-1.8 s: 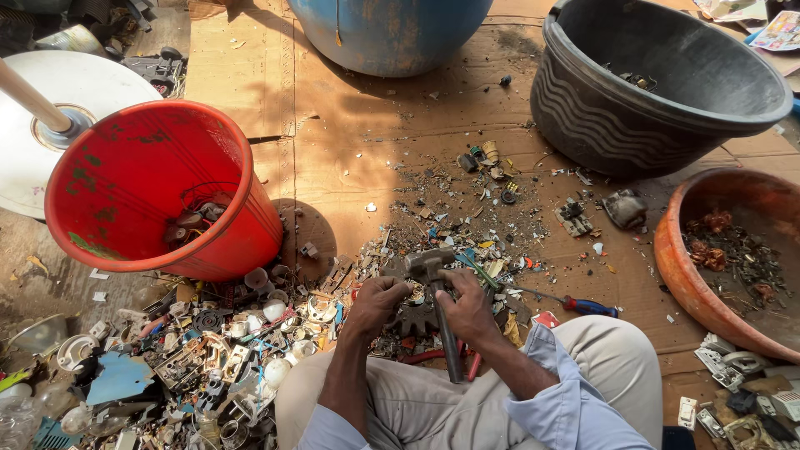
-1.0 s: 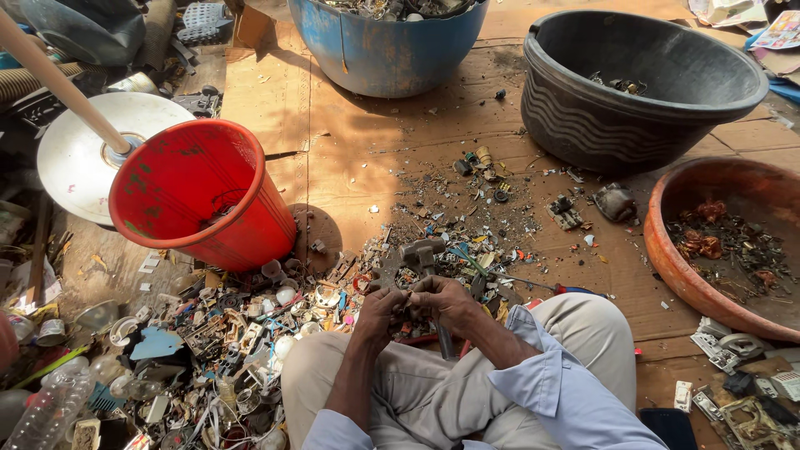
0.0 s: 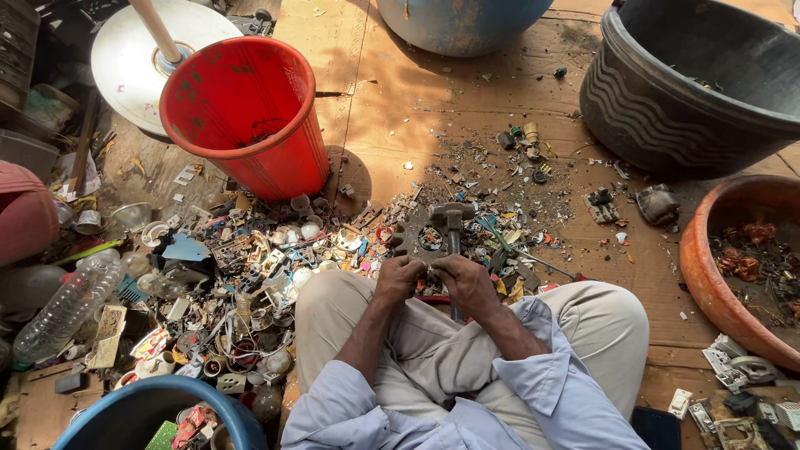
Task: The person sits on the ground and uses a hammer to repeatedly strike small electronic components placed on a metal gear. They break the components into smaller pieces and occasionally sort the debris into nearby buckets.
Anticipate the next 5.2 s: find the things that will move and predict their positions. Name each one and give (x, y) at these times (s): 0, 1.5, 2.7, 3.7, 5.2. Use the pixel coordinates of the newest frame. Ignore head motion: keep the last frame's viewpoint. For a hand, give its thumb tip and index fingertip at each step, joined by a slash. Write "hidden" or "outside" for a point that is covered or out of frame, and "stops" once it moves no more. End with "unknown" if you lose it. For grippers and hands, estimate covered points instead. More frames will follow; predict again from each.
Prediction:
left hand: (422, 262)/(423, 272) (426, 262)/(426, 268) (432, 261)/(438, 255) (424, 258)/(424, 259) (435, 262)/(438, 269)
right hand: (438, 270)/(433, 261) (434, 271)/(428, 268) (442, 257)/(436, 260) (430, 265)/(428, 259) (441, 254)/(436, 260)

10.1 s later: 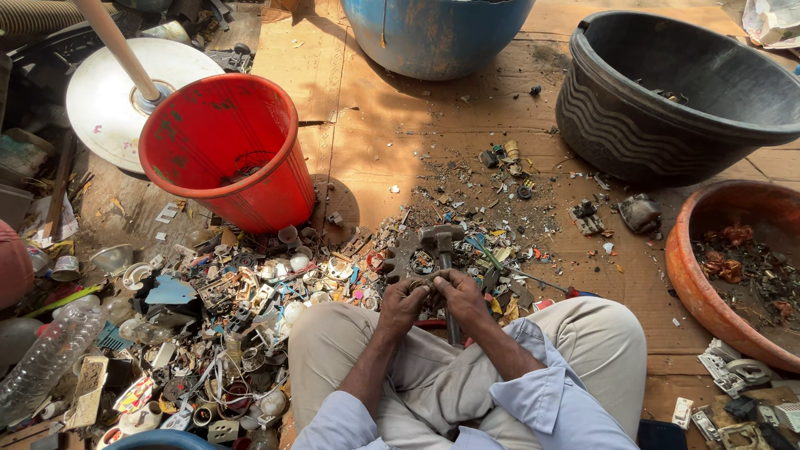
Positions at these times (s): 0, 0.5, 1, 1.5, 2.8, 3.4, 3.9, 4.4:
small copper wire coil: (429, 286) (428, 287) (430, 294) (433, 292) (427, 289) (421, 291) (436, 289) (475, 257)
left hand: (426, 286)/(431, 289) (427, 290)/(427, 287) (427, 293)/(432, 295) (430, 294)/(432, 293) (424, 290)/(424, 286) (422, 290)/(427, 291) (435, 264)/(440, 269) (405, 267)/(409, 266)
right hand: (436, 278)/(430, 282) (431, 283)/(436, 282) (438, 282)/(434, 289) (435, 282)/(435, 292) (431, 290)/(440, 293) (446, 282)/(445, 273) (454, 271)/(436, 273) (500, 240)/(488, 236)

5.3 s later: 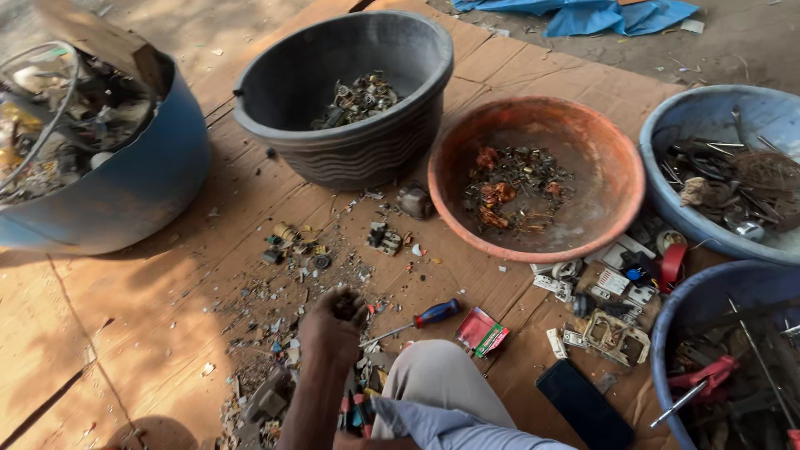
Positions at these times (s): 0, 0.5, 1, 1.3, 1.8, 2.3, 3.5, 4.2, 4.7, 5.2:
small copper wire coil: (344, 302) (484, 200) stops
small yellow square component: (321, 249) (321, 249) (321, 249) (321, 249) (308, 262) (310, 284) (225, 332) (256, 411) (269, 404) (261, 409)
left hand: (329, 291)/(341, 294) (403, 215)/(428, 219) (240, 378)/(251, 370) (208, 446)/(231, 445) (209, 434)/(226, 426) (208, 433)/(227, 424) (212, 434)/(222, 425) (255, 415)/(261, 401) (264, 412)/(275, 401) (241, 419)/(248, 408)
right hand: (337, 445)/(325, 432) (423, 352)/(419, 332) outside/(296, 435) (324, 318)/(320, 294) (316, 263)/(314, 260) (315, 280)/(311, 280) (232, 333)/(230, 325) (274, 412)/(258, 400) (278, 402)/(275, 387) (272, 394)/(259, 393)

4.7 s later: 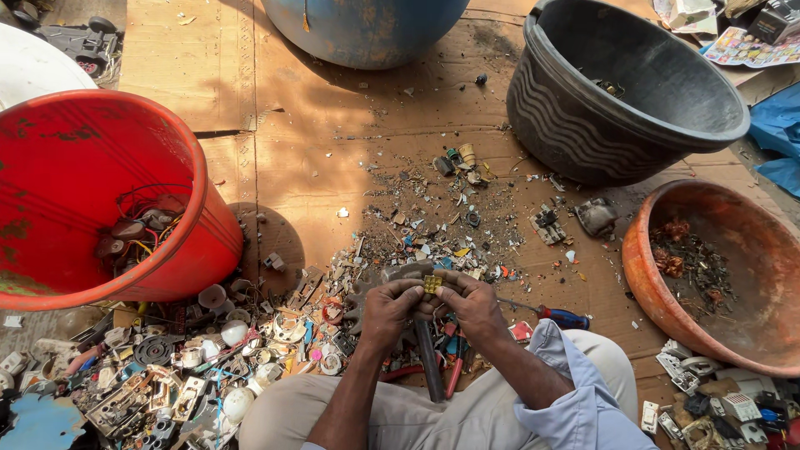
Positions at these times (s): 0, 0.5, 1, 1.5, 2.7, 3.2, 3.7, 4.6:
left hand: (418, 288)/(426, 285) (390, 277)/(396, 272) (391, 277)/(398, 272) (399, 278)/(406, 276) (412, 289)/(419, 284) (412, 288)/(418, 282) (416, 287)/(420, 288) (412, 285)/(418, 291)

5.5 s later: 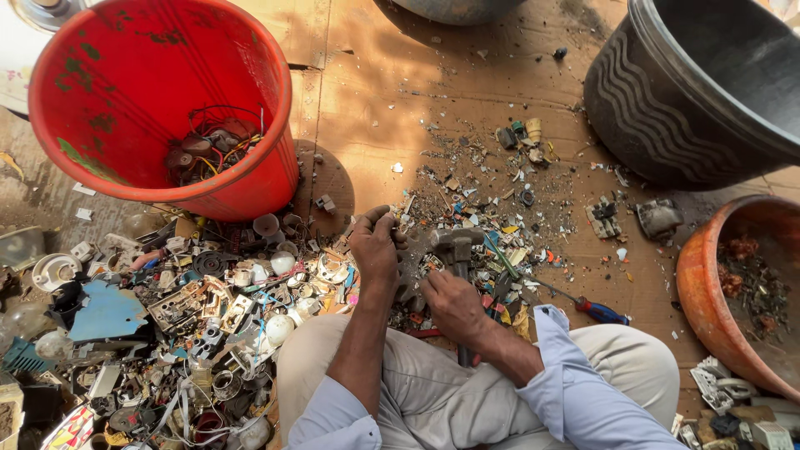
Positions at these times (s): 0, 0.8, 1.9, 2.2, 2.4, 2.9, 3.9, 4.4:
dark grey and green component: (508, 136) (508, 136) (508, 136) (508, 136) (508, 136) (508, 136) (512, 119) (490, 191)
left hand: (389, 211)/(389, 205) (387, 214)/(389, 210) (455, 254)/(457, 254) (447, 242)/(454, 251) (448, 246)/(454, 253) (442, 240)/(446, 241) (416, 231)/(417, 226) (416, 230)/(418, 227)
right hand: (433, 299)/(427, 289) (432, 309)/(425, 293) (463, 257)/(456, 249) (458, 256)/(446, 246) (459, 255)/(447, 243) (465, 251)/(456, 239) (496, 120)/(511, 107) (524, 168)/(525, 166)

